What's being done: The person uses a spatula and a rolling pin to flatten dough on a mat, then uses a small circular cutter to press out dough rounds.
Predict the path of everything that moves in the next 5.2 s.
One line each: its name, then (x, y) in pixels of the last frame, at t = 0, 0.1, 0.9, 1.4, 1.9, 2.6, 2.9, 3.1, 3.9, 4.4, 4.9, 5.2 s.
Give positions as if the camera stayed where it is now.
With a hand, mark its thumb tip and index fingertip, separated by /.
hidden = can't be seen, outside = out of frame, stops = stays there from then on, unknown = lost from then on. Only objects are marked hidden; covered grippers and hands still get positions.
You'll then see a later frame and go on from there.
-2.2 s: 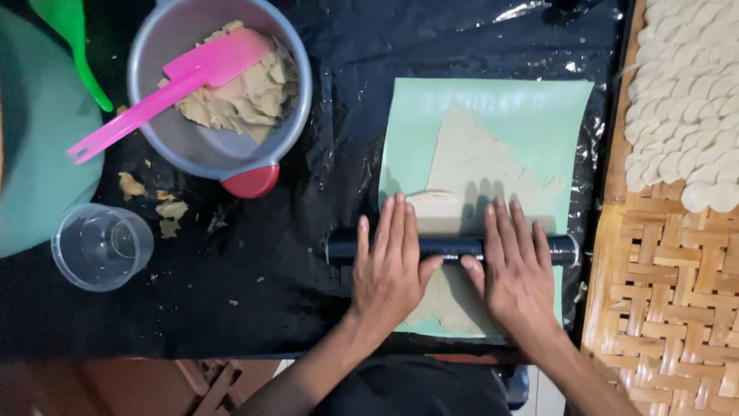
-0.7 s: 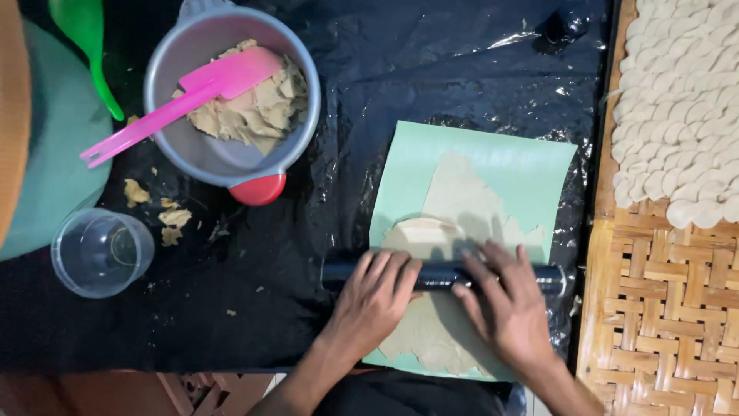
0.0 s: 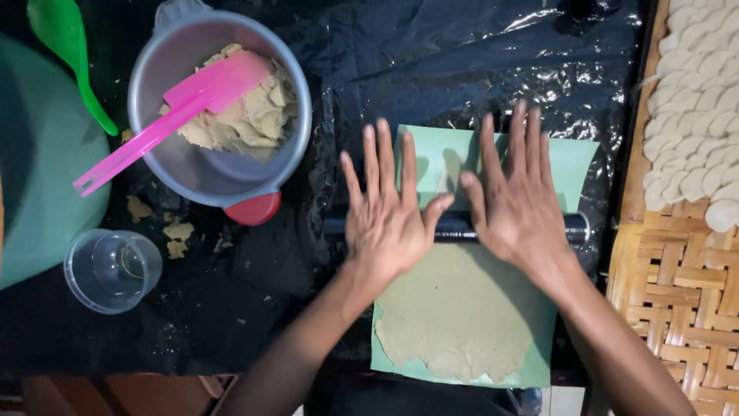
black rolling pin: (455, 226) (455, 218) (456, 208) (451, 227) (451, 172) (436, 177) (418, 126) (407, 161) (334, 206) (313, 192) stops
small black round cutter: (589, 8) (589, 8) (589, 8) (589, 8) (589, 8) (589, 8) (589, 8) (589, 8) (589, 8) (605, 16) (438, 169) (418, 162)
flat sheet of dough: (458, 275) (460, 276) (460, 284) (461, 264) (463, 256) stops
left hand: (448, 195)/(405, 133) (448, 174)/(396, 112) (421, 236)/(416, 195) (424, 258)/(411, 218) (435, 141)/(392, 81) (446, 216)/(436, 177) (415, 195)/(385, 159) (401, 229)/(371, 194) (380, 245)/(361, 214) (397, 132)/(403, 110) (386, 112)/(392, 90) (387, 113)/(393, 89)
right hand: (466, 174)/(491, 116) (466, 149)/(492, 89) (494, 150)/(499, 121) (477, 243)/(487, 201) (465, 124)/(477, 69) (625, 66)/(595, 39) (634, 136)/(638, 116) (586, 155)/(594, 122) (605, 104)/(611, 92) (581, 36)/outside (426, 181)/(465, 158) (409, 174)/(433, 143)

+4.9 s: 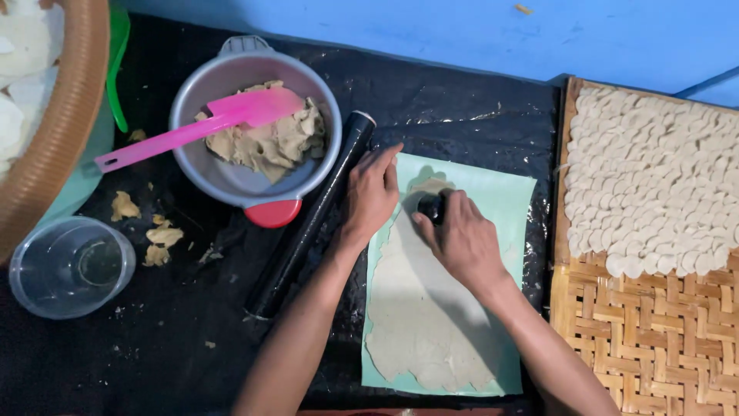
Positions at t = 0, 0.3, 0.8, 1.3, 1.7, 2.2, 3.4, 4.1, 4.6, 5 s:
small black round cutter: (431, 207) (418, 197) (423, 198) (433, 198) (457, 203) (449, 201) (419, 227) (409, 219) (424, 218) (443, 229)
right hand: (417, 218)/(447, 205) (405, 210)/(427, 187) (407, 206)/(428, 194) (424, 206)/(444, 193) (445, 215)/(469, 196) (435, 214)/(457, 201) (405, 239)/(432, 219) (397, 221)/(424, 216) (407, 228)/(433, 215) (428, 242)/(454, 226)

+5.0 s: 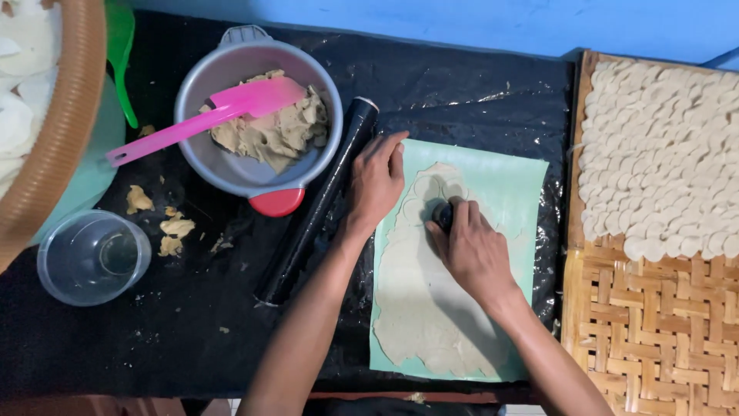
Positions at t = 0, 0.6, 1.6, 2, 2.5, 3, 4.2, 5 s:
small black round cutter: (445, 215) (440, 213) (477, 223) (467, 217) (467, 215) (492, 218) (410, 215) (439, 222)
light green mat: (455, 259) (455, 259) (455, 259) (455, 259) (455, 259) (459, 237) (463, 243) (463, 243)
flat sheet of dough: (442, 274) (442, 274) (442, 274) (442, 274) (442, 274) (447, 252) (452, 255) (452, 255)
left hand: (399, 147)/(404, 133) (399, 149)/(405, 135) (400, 151)/(406, 138) (400, 151)/(407, 138) (402, 149)/(403, 132) (415, 119)/(408, 132) stops
right hand: (429, 226)/(455, 210) (424, 216)/(452, 211) (460, 228)/(488, 210) (456, 220)/(485, 206) (456, 218)/(485, 204) (485, 217)/(507, 209) (393, 224)/(418, 209) (428, 223)/(457, 219)

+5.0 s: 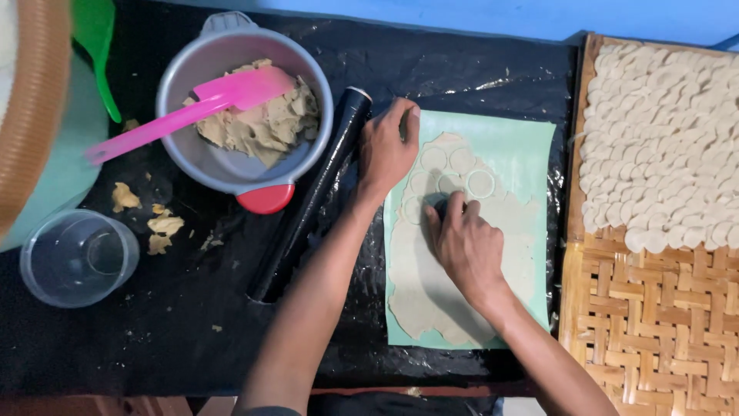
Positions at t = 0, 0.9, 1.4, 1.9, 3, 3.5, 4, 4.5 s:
small black round cutter: (442, 210) (481, 223) (473, 214) (532, 218) (538, 213) (406, 236) (403, 234) (443, 244)
left hand: (415, 109)/(414, 110) (419, 112)/(418, 113) (419, 112)/(417, 113) (421, 114)/(421, 116) (419, 113)/(414, 115) (405, 106)/(402, 119) stops
right hand: (431, 212)/(461, 207) (465, 231)/(494, 211) (456, 218)/(483, 210) (519, 216)/(543, 208) (518, 211)/(543, 205) (388, 250)/(415, 231) (388, 241)/(417, 232) (427, 256)/(456, 231)

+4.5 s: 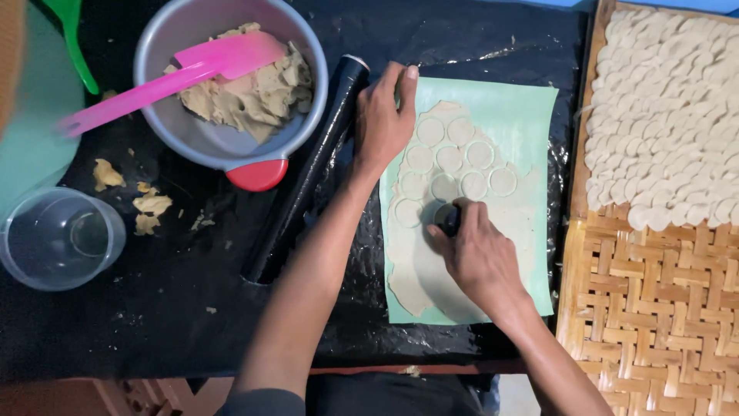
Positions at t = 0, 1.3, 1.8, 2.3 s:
small black round cutter: (448, 217) (480, 215) (475, 211) (509, 206)
right hand: (431, 230)/(462, 203) (460, 223)/(491, 204) (454, 218)/(486, 210) (488, 209)/(514, 196)

